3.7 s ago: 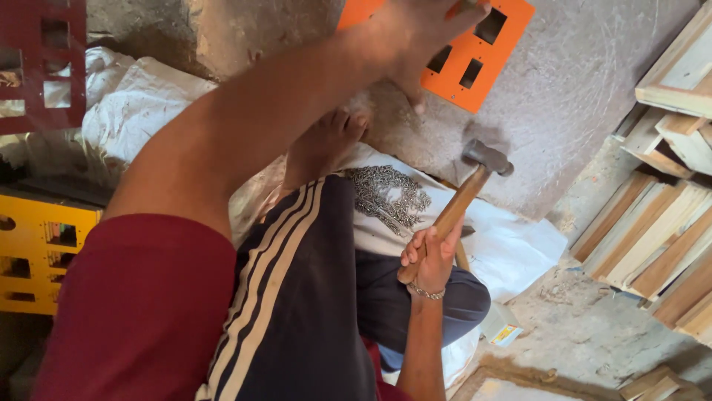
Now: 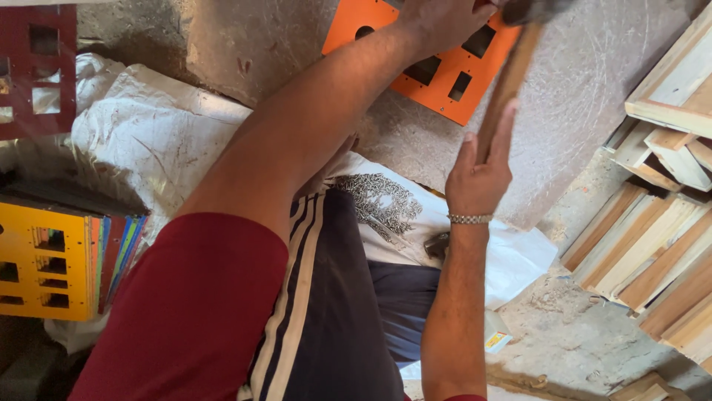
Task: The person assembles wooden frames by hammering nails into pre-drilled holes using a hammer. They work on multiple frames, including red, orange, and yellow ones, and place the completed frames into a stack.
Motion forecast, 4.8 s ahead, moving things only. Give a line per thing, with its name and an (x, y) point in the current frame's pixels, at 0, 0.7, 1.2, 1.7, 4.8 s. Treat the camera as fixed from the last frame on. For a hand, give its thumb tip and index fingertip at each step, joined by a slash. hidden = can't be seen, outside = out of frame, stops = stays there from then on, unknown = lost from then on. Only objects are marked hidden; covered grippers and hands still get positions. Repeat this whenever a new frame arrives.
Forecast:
ball-peen hammer with wooden handle: (510, 80) (550, 98) (471, 194) (467, 208) (461, 18)
right hand: (473, 142)/(515, 111) (500, 145)/(555, 129) (442, 217)/(480, 200) (448, 230)/(445, 210) (426, 101)/(462, 52)

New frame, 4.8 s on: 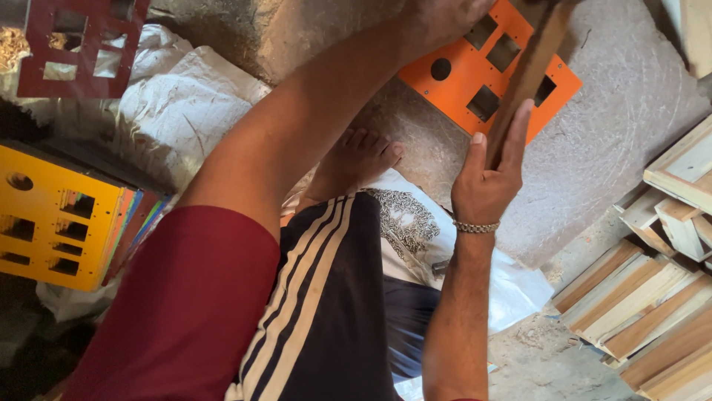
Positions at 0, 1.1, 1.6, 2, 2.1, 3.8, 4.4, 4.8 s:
ball-peen hammer with wooden handle: (530, 69) (496, 135) (491, 189) (531, 79) (503, 69) (456, 237) (464, 240) (471, 249)
right hand: (478, 136)/(525, 99) (449, 183)/(497, 162) (442, 227)/(493, 209) (472, 132)/(517, 107) (453, 141)/(496, 111) (435, 247)/(460, 232) (446, 252)/(470, 235) (452, 262)/(478, 240)

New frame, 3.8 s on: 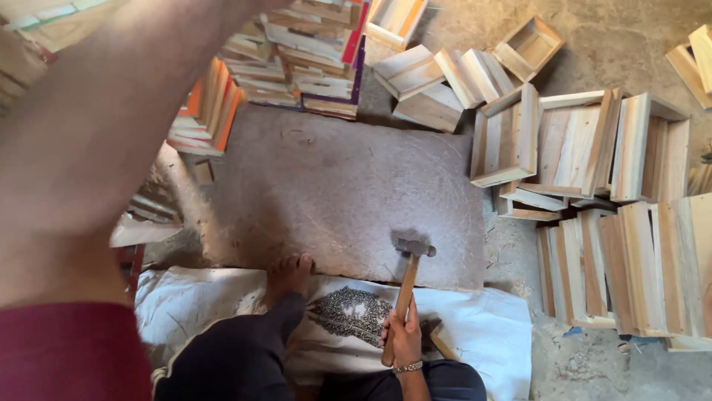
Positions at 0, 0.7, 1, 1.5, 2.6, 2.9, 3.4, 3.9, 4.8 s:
ball-peen hammer with wooden handle: (405, 295) (402, 288) (408, 290) (419, 288) (452, 204) (411, 233) (342, 258) (314, 237) (408, 280)
open wooden box frame: (505, 136) (505, 136) (499, 155) (335, 220) (336, 193) (335, 193) (347, 184) (356, 183) (335, 216)
right hand: (392, 312)/(409, 291) (385, 304)/(407, 285) (391, 308)/(410, 284) (401, 306)/(405, 303) (422, 247)/(465, 220) (402, 265)/(431, 229) (352, 307)/(368, 266) (328, 269)/(335, 234) (371, 285)/(390, 252)

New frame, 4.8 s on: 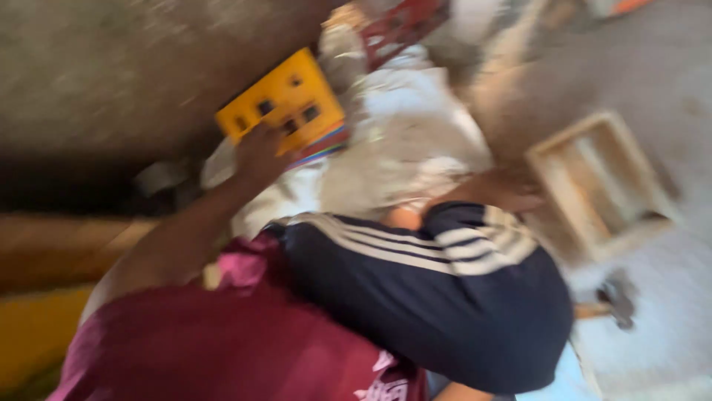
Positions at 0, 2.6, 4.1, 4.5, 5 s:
ball-peen hammer with wooden handle: (590, 310) (544, 299) (535, 301) (537, 308) (547, 303)
yellow cut-out panel: (280, 108) (605, 184) (594, 178) stops
left hand: (293, 161)/(274, 144) (565, 112)/(553, 112) (451, 257)/(450, 255) (447, 258)/(447, 254) (534, 264)/(534, 262)
right hand: (538, 260)/(585, 265) (582, 243)/(630, 250) (487, 302)/(502, 307) (492, 301)/(495, 299) (500, 299)/(501, 298)

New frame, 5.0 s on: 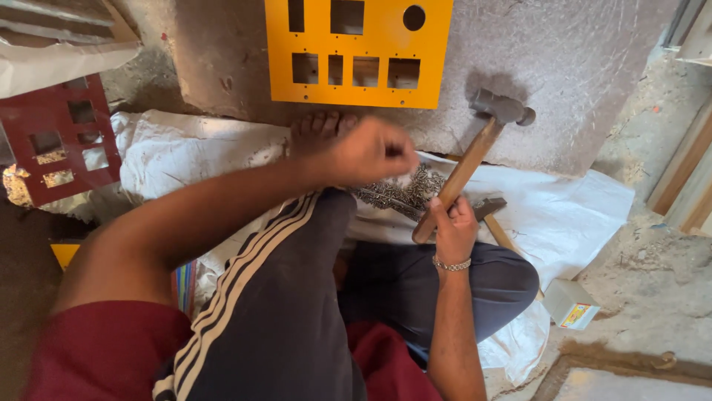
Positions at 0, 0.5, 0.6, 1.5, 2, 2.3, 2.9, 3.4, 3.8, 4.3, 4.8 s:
ball-peen hammer with wooden handle: (466, 167) (468, 161) (466, 161) (440, 61) (442, 56) (438, 53) (588, 171) (454, 67) (479, 174) stops
left hand: (408, 164)/(408, 161) outside outside outside outside outside outside outside (411, 177)/(414, 170) (393, 192)/(390, 185) (393, 188)/(391, 182)
right hand: (435, 199)/(439, 193) (438, 198)/(440, 189) (442, 198)/(442, 184) (433, 128)/(465, 85) (434, 127)/(465, 83) (436, 122)/(467, 78) (536, 153)/(653, 159) (441, 142)/(477, 108) (465, 198)/(496, 171) (467, 197)/(494, 170) (468, 193)/(497, 167)

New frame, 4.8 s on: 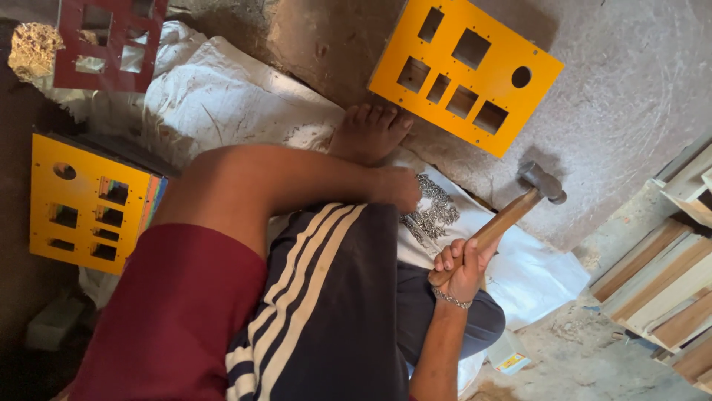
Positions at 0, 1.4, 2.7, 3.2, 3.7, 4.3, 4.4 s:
ball-peen hammer with wooden handle: (497, 226) (520, 209) (486, 58) (496, 66) (489, 71) (431, 160) (425, 193)
right hand: (475, 240)/(501, 225) (469, 235)/(521, 225) (457, 129)/(496, 90) (460, 132)/(504, 94) (465, 117)/(511, 86) (406, 185)/(440, 153) (402, 198)/(431, 175)

